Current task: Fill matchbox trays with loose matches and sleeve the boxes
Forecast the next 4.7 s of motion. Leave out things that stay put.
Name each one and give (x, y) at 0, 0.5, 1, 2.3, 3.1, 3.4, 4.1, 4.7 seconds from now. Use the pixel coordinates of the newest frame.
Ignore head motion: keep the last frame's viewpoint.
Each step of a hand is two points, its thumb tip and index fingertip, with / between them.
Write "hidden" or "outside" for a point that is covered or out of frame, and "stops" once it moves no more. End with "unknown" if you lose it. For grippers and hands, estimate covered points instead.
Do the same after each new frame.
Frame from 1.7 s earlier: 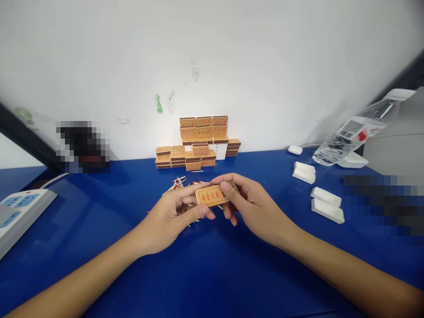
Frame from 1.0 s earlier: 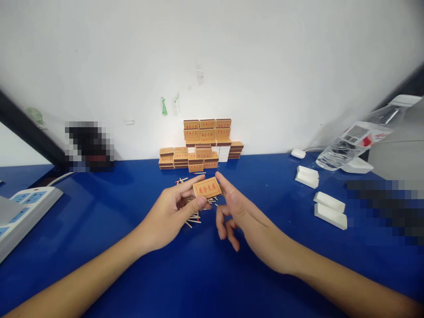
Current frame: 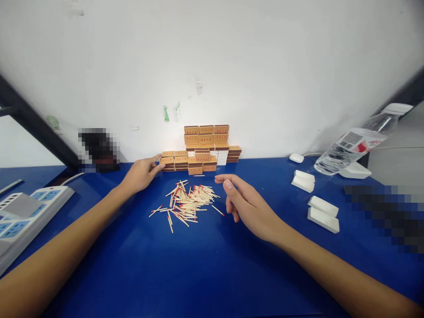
white matchbox tray: (302, 185) (302, 185) (302, 185) (220, 230) (215, 220) stops
bunch of red-tipped matches: hidden hidden hidden (199, 192) (210, 191) (219, 196) (209, 219) (209, 220)
left hand: (165, 165)/(164, 156) (169, 170)/(168, 159) (181, 198)/(184, 197) (205, 242)/(201, 228) (199, 228)/(199, 218) stops
right hand: (224, 180)/(215, 180) (234, 171)/(235, 175) (292, 168)/(297, 169) (203, 193)/(208, 192) (223, 198)/(222, 195) (228, 199)/(232, 197) (212, 224)/(213, 217) (221, 222)/(225, 221)

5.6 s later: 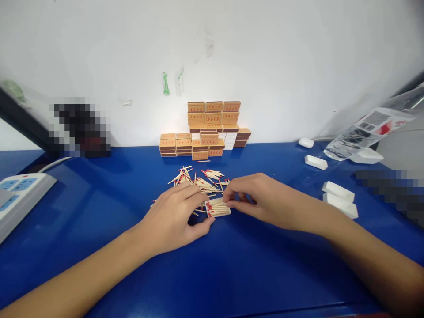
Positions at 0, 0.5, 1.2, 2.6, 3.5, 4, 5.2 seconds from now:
white matchbox tray: (218, 208) (218, 209) (222, 216) (221, 213) (219, 212) (218, 213) (216, 213)
bunch of red-tipped matches: (218, 208) (217, 209) (222, 217) (221, 214) hidden hidden hidden
bunch of red-tipped matches: hidden hidden (225, 187) (227, 184) (219, 210) (215, 211) (214, 213)
left hand: (210, 214)/(210, 206) (212, 216)/(211, 208) (216, 227)/(212, 214) (214, 222)/(209, 211) (213, 220)/(207, 211) (213, 220)/(208, 213) (214, 221)/(209, 214)
right hand: (229, 202)/(229, 208) (226, 207)/(229, 214) (230, 196)/(238, 202) (232, 187)/(237, 184) (228, 205)/(233, 210) (223, 207)/(225, 212) (215, 214)/(218, 215)

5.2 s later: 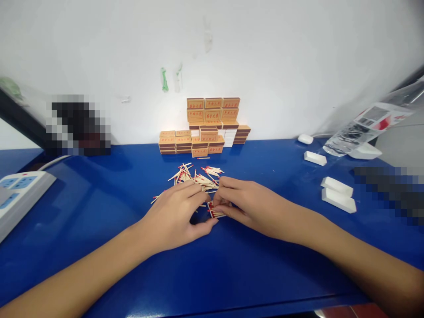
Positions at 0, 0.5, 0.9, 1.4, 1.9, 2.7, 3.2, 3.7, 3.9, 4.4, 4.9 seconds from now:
few red-tipped matches: hidden hidden (220, 183) (224, 181) (217, 206) (216, 209) (216, 211) (218, 207) (218, 208) hidden hidden
red-tipped match: hidden hidden hidden hidden hidden hidden hidden hidden hidden (219, 182) (213, 199)
left hand: (214, 217)/(209, 210) (214, 217)/(208, 210) (214, 217)/(209, 206) (214, 218)/(209, 206) (213, 216)/(207, 209) (214, 218)/(210, 210) (215, 219)/(202, 215) (212, 215)/(210, 207) (212, 217)/(208, 209) (213, 217)/(210, 208) (211, 213)/(205, 208)
right hand: (216, 210)/(218, 211) (217, 212)/(217, 215) (227, 186)/(227, 188) (234, 182)/(238, 186) (221, 203)/(225, 208) (213, 203)/(216, 202) (219, 201)/(219, 203) (225, 206)/(228, 208) (226, 206)/(228, 207) (225, 180)/(228, 182) (220, 196)/(225, 202)

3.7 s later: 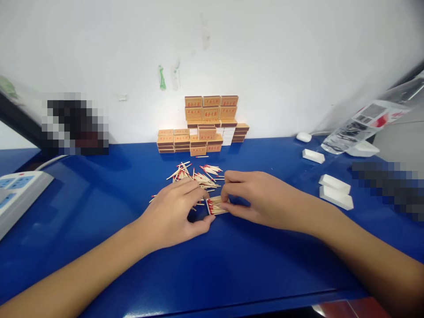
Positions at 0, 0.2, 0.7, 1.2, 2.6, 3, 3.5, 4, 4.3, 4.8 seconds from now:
red-tipped match: hidden hidden (217, 180) (211, 197) hidden hidden hidden hidden hidden hidden
red-tipped match: hidden hidden hidden hidden (218, 183) (214, 201) hidden hidden hidden hidden
bunch of red-tipped matches: hidden hidden (210, 169) (210, 169) (210, 169) (210, 169) (208, 169) (225, 177) (225, 179) (216, 201)
left hand: (210, 213)/(208, 205) (210, 215)/(207, 207) (211, 215)/(209, 206) (209, 211)/(203, 207) (209, 212)/(205, 205) (211, 213)/(206, 205) (210, 215)/(203, 208) (209, 214)/(200, 209) (209, 212)/(204, 205) (208, 212)/(206, 202)
right hand: (223, 205)/(226, 206) (225, 204)/(226, 205) (223, 178)/(227, 181) (218, 194)/(223, 201) (223, 181)/(228, 185) (218, 199)/(222, 199) (209, 171)/(215, 168) (224, 177)/(234, 181) (231, 179)/(236, 184) (225, 197)/(230, 201)

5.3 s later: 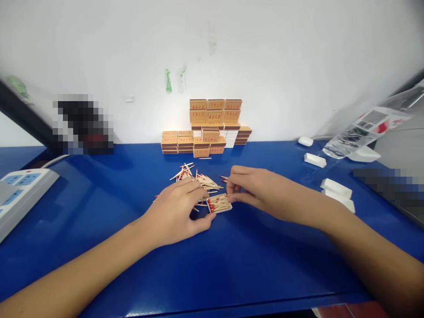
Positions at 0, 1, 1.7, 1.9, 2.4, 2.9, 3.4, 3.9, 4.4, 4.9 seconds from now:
right hand: (230, 196)/(235, 200) (222, 202)/(226, 205) (230, 202)/(239, 205) (227, 202)/(234, 206) (227, 205)/(234, 207) (232, 201)/(233, 204) (226, 197)/(227, 201) (224, 198)/(224, 205) (226, 199)/(231, 204) (225, 193)/(233, 203)

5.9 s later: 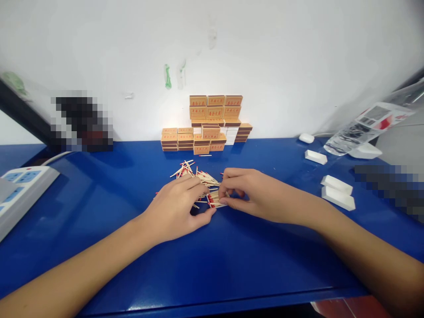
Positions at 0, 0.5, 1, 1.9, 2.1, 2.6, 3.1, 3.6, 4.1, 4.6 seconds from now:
white matchbox tray: (218, 200) (218, 200) (219, 201) (220, 201) (223, 204) (222, 203) (219, 202) (221, 201) (221, 202) (224, 208)
few red-tipped matches: hidden hidden hidden hidden (230, 177) (227, 182) (217, 198) (222, 199) (219, 201) (224, 207)
left hand: (213, 207)/(212, 200) (213, 207)/(210, 200) (212, 208)/(210, 201) (213, 209)/(210, 202) (215, 212)/(211, 202) (214, 210)/(212, 202) (214, 209)/(208, 205) (213, 209)/(209, 202) (213, 209)/(211, 201) (216, 218)/(214, 206)
right hand: (224, 200)/(224, 204) (224, 200)/(225, 203) (226, 197)/(227, 200) (229, 184)/(227, 186) (239, 176)/(240, 176) (230, 180)/(233, 183) (226, 197)/(227, 202) (233, 196)/(234, 201) (228, 198)/(230, 203) (225, 186)/(226, 188)

